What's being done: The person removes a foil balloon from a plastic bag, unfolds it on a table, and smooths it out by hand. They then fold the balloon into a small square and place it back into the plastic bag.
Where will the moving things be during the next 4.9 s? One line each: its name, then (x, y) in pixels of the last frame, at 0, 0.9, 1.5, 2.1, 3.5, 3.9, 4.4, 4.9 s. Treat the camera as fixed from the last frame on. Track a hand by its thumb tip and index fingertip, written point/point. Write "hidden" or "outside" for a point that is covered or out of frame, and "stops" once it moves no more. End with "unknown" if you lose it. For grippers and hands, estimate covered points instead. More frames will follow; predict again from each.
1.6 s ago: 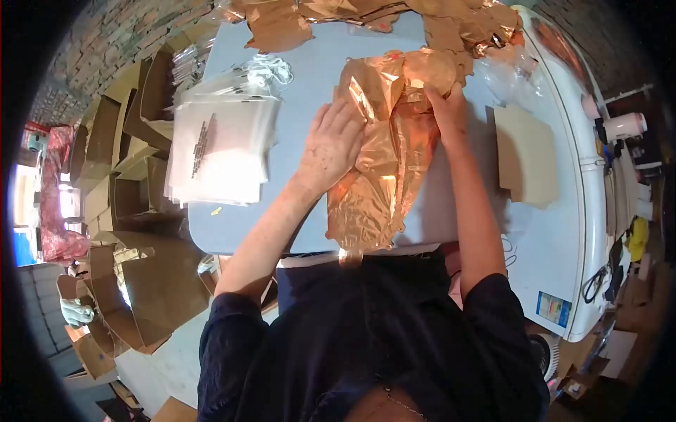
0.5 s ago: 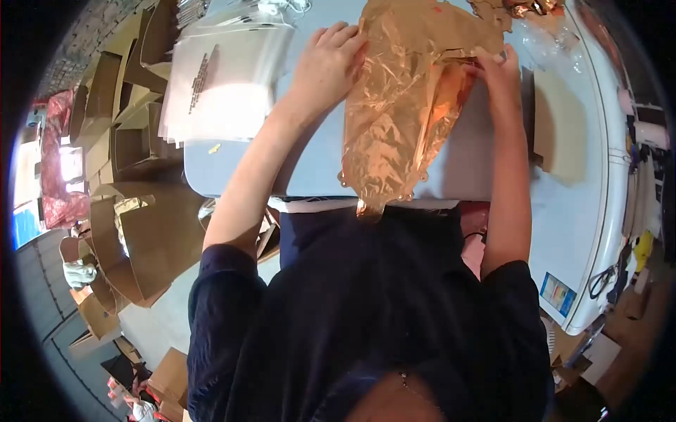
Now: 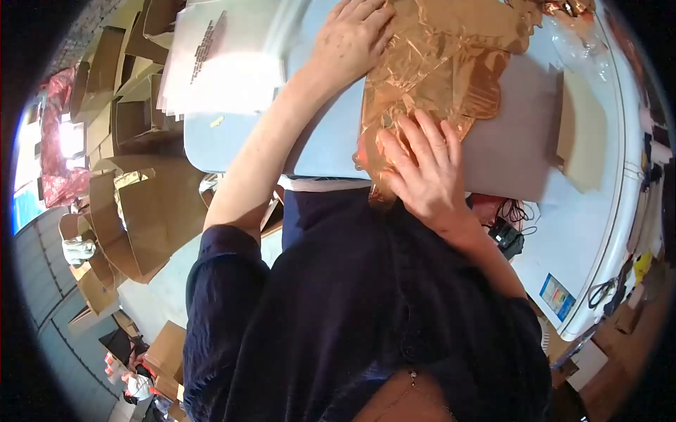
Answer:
copper foil balloon: (428, 74) (435, 67) (445, 63) (435, 75) (437, 78) (441, 74) stops
left hand: (387, 32)/(390, 6) (397, 28)/(400, 5) (430, 46)/(423, 8) (420, 45)/(422, 13) (448, 53)/(443, 12) stops
right hand: (390, 171)/(390, 131) (385, 170)/(385, 124) (382, 169)/(385, 123) (417, 55)/(431, 12) (504, 23)/(528, 34) (522, 11)/(531, 26) outside (482, 16)/outside

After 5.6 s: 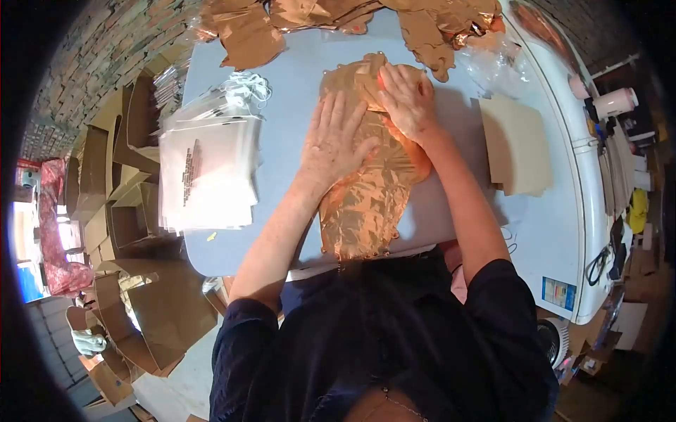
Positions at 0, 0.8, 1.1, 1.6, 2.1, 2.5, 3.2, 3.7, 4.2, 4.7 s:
right hand: (382, 96)/(383, 70) (380, 85)/(379, 62) (389, 61)/(391, 47) (439, 253)/(444, 256) (418, 145)/(430, 141) (416, 119)/(425, 121) (385, 121)/(394, 90) (371, 103)/(376, 73) (404, 70)/(390, 69) (429, 60)/(396, 57)

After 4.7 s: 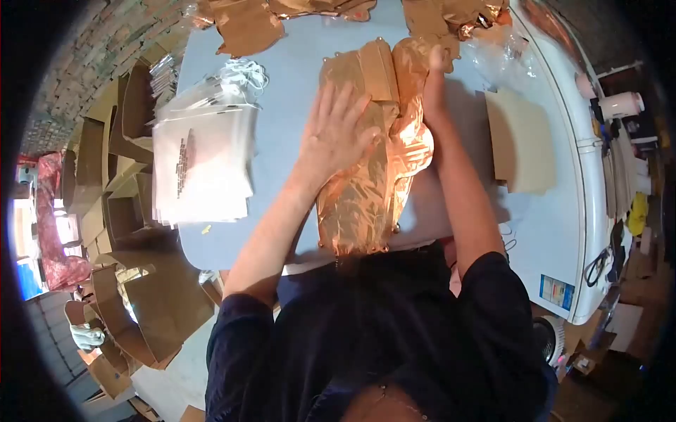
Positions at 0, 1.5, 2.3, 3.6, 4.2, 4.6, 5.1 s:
left hand: (376, 129)/(368, 93) (364, 127)/(360, 97) (361, 127)/(356, 86) (353, 128)/(361, 90) (358, 127)/(361, 91) stops
right hand: (435, 49)/(399, 46) (381, 95)/(390, 66) (367, 108)/(365, 84) (378, 67)/(380, 43) (397, 168)/(405, 126) (374, 191)/(397, 141) (378, 186)/(384, 151)

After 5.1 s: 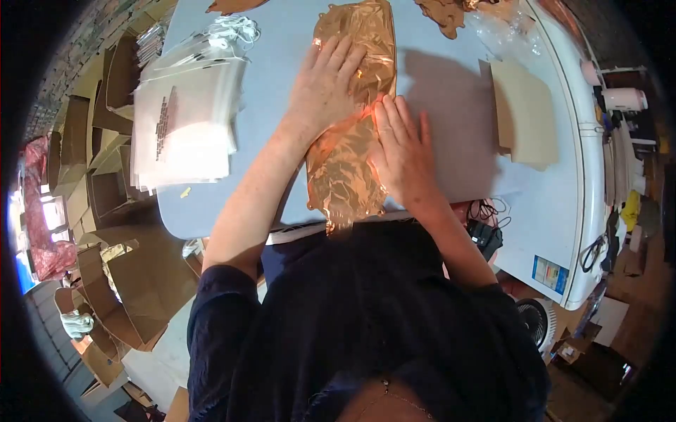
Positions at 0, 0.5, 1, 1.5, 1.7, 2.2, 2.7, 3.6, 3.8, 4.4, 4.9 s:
left hand: (359, 84)/(364, 45) (358, 85)/(362, 47) (350, 80)/(361, 47) (355, 85)/(363, 47) (354, 84)/(363, 46) (357, 76)/(358, 48) (356, 73)/(358, 43) (386, 81)/(377, 40) (384, 81)/(376, 41) (375, 95)/(386, 59) (377, 94)/(380, 66)
right hand: (374, 145)/(382, 107) (398, 107)/(386, 89) (381, 130)/(381, 101) (379, 158)/(381, 120) (380, 154)/(380, 117) (386, 109)/(379, 101) (385, 97)/(373, 76) (381, 98)/(375, 78) (382, 94)/(379, 74) (400, 75)/(393, 62) (393, 57)/(387, 45)

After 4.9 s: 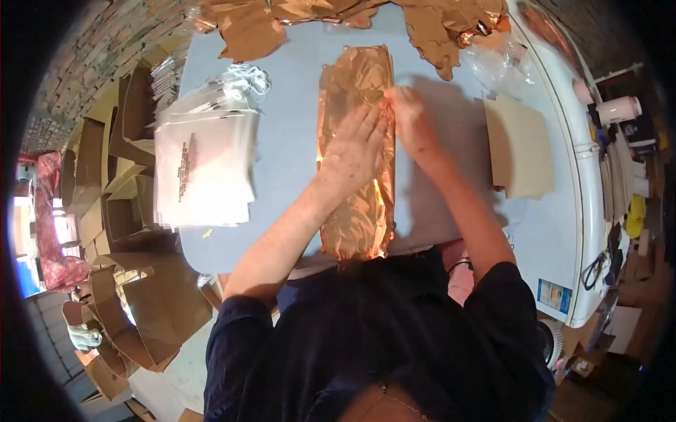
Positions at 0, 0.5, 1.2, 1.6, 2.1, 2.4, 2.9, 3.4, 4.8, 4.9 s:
copper foil balloon: (357, 153) (357, 153) (357, 161) (357, 166) (356, 165) (357, 163) (357, 166) (357, 162) (370, 194) (369, 194)
left hand: (379, 144)/(382, 117) (377, 146)/(381, 117) (378, 145)/(383, 120) (379, 144)/(385, 119) (378, 145)/(383, 118) (378, 146)/(384, 118) (377, 146)/(384, 118) (377, 142)/(382, 117) (362, 164)/(374, 138) (362, 164)/(373, 138)
right hand: (393, 107)/(387, 96) (384, 62)/(384, 61) (399, 150)/(395, 144) (397, 227)/(392, 218) (388, 254)/(383, 241) (388, 245)/(383, 238) (385, 249)/(383, 229) (388, 189)/(381, 175) (397, 213)/(388, 188) (395, 212)/(383, 189)

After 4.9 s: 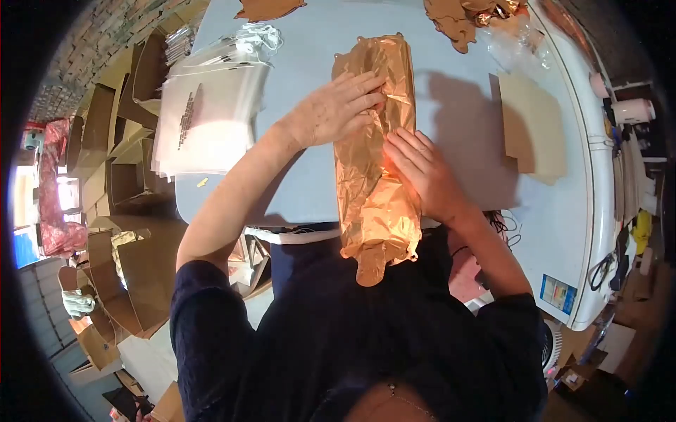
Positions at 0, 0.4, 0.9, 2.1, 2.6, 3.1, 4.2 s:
copper foil balloon: (375, 150) (376, 150) (375, 149) (374, 149) (375, 148) (377, 148) (378, 75)
left hand: (369, 119)/(383, 94) (371, 120)/(381, 91) (342, 119)/(346, 96) (362, 120)/(364, 91) (364, 113)/(385, 93) (369, 120)/(382, 92) (360, 115)/(371, 96)
right hand: (401, 170)/(390, 144) (400, 173)/(387, 151) (398, 177)/(387, 150) (400, 173)/(386, 152) (401, 172)/(387, 149) (403, 173)/(395, 152) (398, 83)/(404, 101)

